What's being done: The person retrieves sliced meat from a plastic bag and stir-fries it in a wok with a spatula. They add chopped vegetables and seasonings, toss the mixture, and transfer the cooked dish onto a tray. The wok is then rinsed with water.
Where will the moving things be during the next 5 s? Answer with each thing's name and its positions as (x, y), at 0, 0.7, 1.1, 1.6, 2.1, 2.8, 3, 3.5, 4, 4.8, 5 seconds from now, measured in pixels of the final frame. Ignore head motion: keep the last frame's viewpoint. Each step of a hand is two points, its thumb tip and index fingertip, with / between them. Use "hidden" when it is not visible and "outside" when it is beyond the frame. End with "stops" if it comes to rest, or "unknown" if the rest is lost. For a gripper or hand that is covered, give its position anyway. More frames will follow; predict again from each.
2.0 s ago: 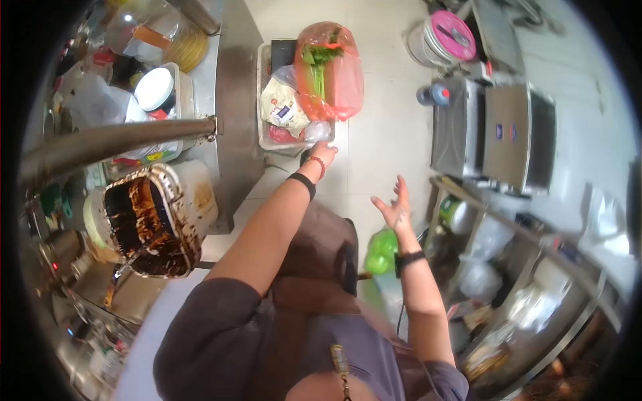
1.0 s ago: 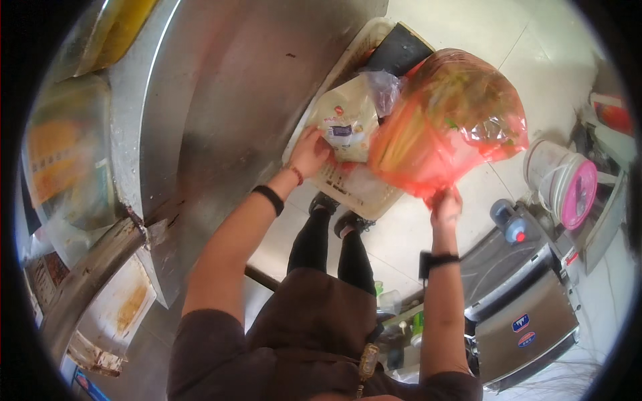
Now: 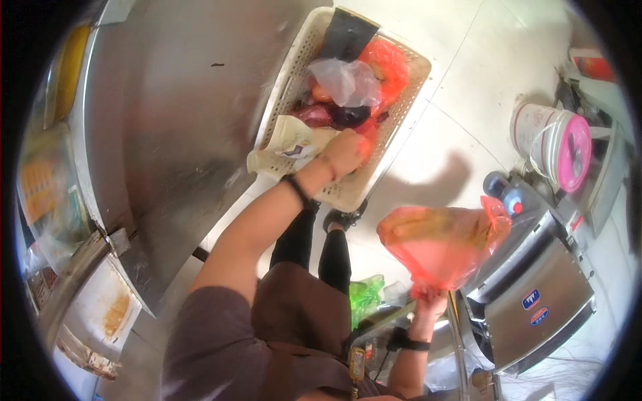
red plastic bag of celery: (443, 244) (446, 256) (474, 325) (312, 195) (152, 360) hidden hidden hidden hidden hidden hidden
round dark eggplant: (349, 114) (357, 117) (306, 233) (216, 340) (143, 350) (66, 270) (55, 246) (42, 148) (45, 139) hidden hidden
left hand: (359, 150)/(363, 137) (357, 120)/(351, 94) (302, 233)/(297, 194) (220, 336)/(210, 305) (145, 346)/(141, 324) (69, 271)/(73, 257) (59, 248)/(62, 237) (48, 204)/(51, 197) (53, 182)/(56, 178) unknown
right hand: (447, 283)/(439, 276) (442, 288)/(439, 285) (440, 327)/(441, 332) (368, 215)/(364, 212) (175, 351)/(154, 320) (69, 275)/(67, 249) (56, 247)/(56, 228) (41, 153)/(46, 134) (50, 148)/(53, 140) unknown

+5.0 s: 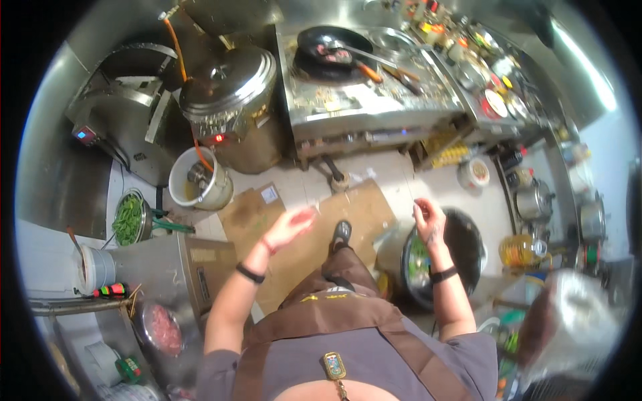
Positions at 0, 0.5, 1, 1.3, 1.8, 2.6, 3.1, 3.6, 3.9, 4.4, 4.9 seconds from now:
long metal ladle with wooden handle: (373, 58) (363, 57) (368, 47) (359, 46) (357, 51) (362, 40) (368, 47) (360, 45) (375, 44) (366, 42) (353, 39)
sliced meat: (333, 53) (336, 45) (326, 30) (327, 31) (329, 25) (338, 30) (344, 26) (337, 29) (335, 31) (334, 33) (331, 27)
left hand: (310, 224)/(313, 214) (256, 232)/(255, 232) (260, 164)/(261, 164) (272, 169)/(272, 168) (276, 171)/(275, 171) (278, 206)/(276, 205) (282, 210)/(279, 208) (276, 194)/(275, 191) (276, 210)/(275, 207) stops
right hand: (416, 207)/(417, 202) (399, 87)/(400, 76) (410, 78)/(410, 75) (393, 79)/(394, 80) (398, 83)/(397, 79) (385, 70)/(386, 70) (400, 78)/(398, 74) (394, 75)/(394, 72) (405, 80)/(405, 79) (387, 73)/(387, 77) (385, 71)/(383, 74)

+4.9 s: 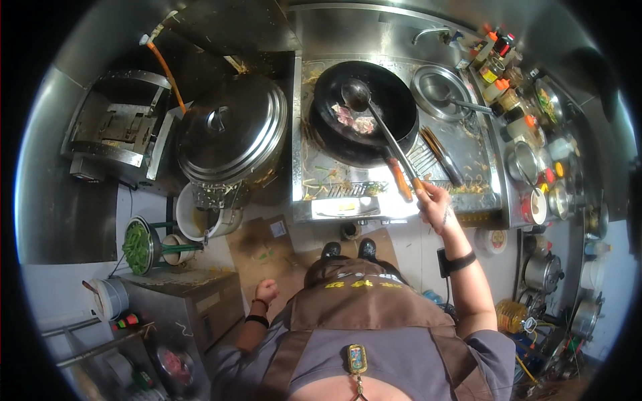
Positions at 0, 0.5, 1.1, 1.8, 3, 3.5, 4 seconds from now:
long metal ladle with wooden handle: (386, 133) (394, 124) (395, 143) (392, 149) (404, 130) (426, 142) (401, 128)
sliced meat: (354, 119) (365, 113) (370, 120) (368, 113) (369, 116) (376, 111) (370, 114)
right hand: (419, 190)/(416, 184) (413, 175)/(416, 168) (424, 193)/(426, 186) (432, 202)/(432, 193) (422, 181)/(424, 174) (441, 196)/(444, 185) (416, 178)/(419, 171)

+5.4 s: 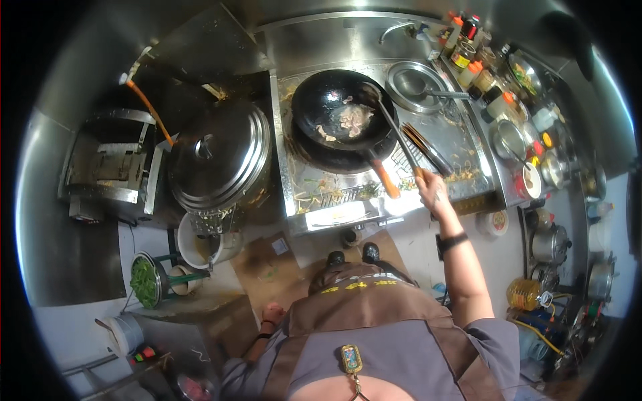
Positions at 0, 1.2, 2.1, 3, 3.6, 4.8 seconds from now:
long metal ladle with wooden handle: (394, 128) (378, 150) (361, 135) (404, 137) stops
left hand: (280, 306)/(281, 302) (276, 300)/(278, 303) (278, 298)/(279, 296) (296, 263)/(299, 260) (328, 256)/(333, 253) (290, 275)/(290, 270)
right hand: (418, 180)/(418, 174) (420, 194)/(418, 185) (396, 172)/(395, 168) (431, 230)/(439, 220) outside (491, 241)/(490, 230)

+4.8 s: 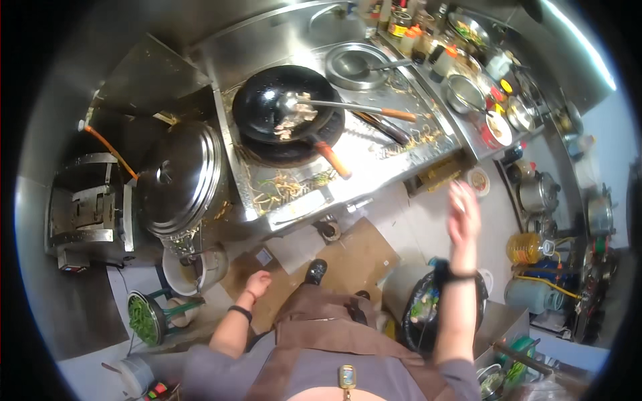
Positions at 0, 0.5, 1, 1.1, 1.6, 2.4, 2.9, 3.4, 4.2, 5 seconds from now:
long metal ladle with wooden handle: (346, 106) (338, 107) (325, 116) (334, 124) (394, 389) outside outside outside outside outside
left hand: (269, 281)/(269, 277) (252, 342)/(253, 343) (223, 277)/(225, 274) (225, 263)/(227, 261) (311, 270)/(314, 270) (346, 319)/(349, 316) (335, 359)/(336, 356) (380, 383)/(383, 375) outside (413, 364)/(414, 361)
right hand: (464, 196)/(461, 186) (351, 97)/(351, 93) (360, 155)/(357, 155) (351, 182)/(357, 178) outside outside outside outside outside outside

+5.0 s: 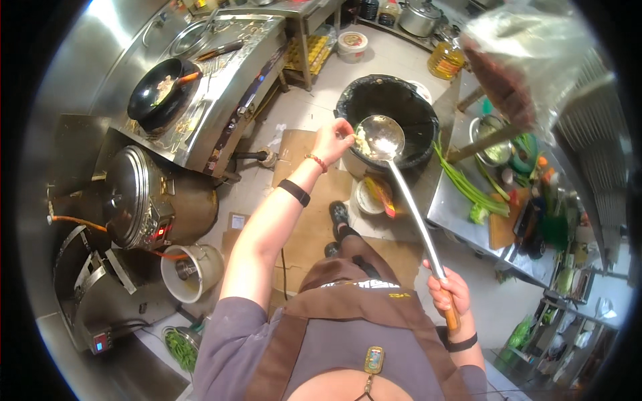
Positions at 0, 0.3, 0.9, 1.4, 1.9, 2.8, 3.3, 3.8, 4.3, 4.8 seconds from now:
long metal ladle with wooden handle: (413, 213) (382, 169) (234, 43) (178, 66) (190, 56) stops
perforated metal skimmer: hidden hidden outside outside outside outside (153, 30) (149, 17) outside outside
fried tofu and green pepper pieces: hidden hidden outside outside outside outside (161, 48) (164, 81) stops
left hand: (352, 138)/(350, 135) (361, 97)/(362, 93) (231, 102)/(233, 106) (197, 61)/(196, 59) (233, 35)/(234, 38) (241, 57)/(242, 58) (230, 98)/(230, 99) (229, 97)/(229, 98) (231, 70)/(231, 71) (231, 64)/(232, 66)
right hand: (445, 279)/(428, 263) (414, 220)/(398, 209) (284, 52)/(276, 57) (201, 60)/(200, 62) (214, 3)/(210, 1) outside (202, 16)/(195, 18) (210, 1)/(199, 3) outside outside

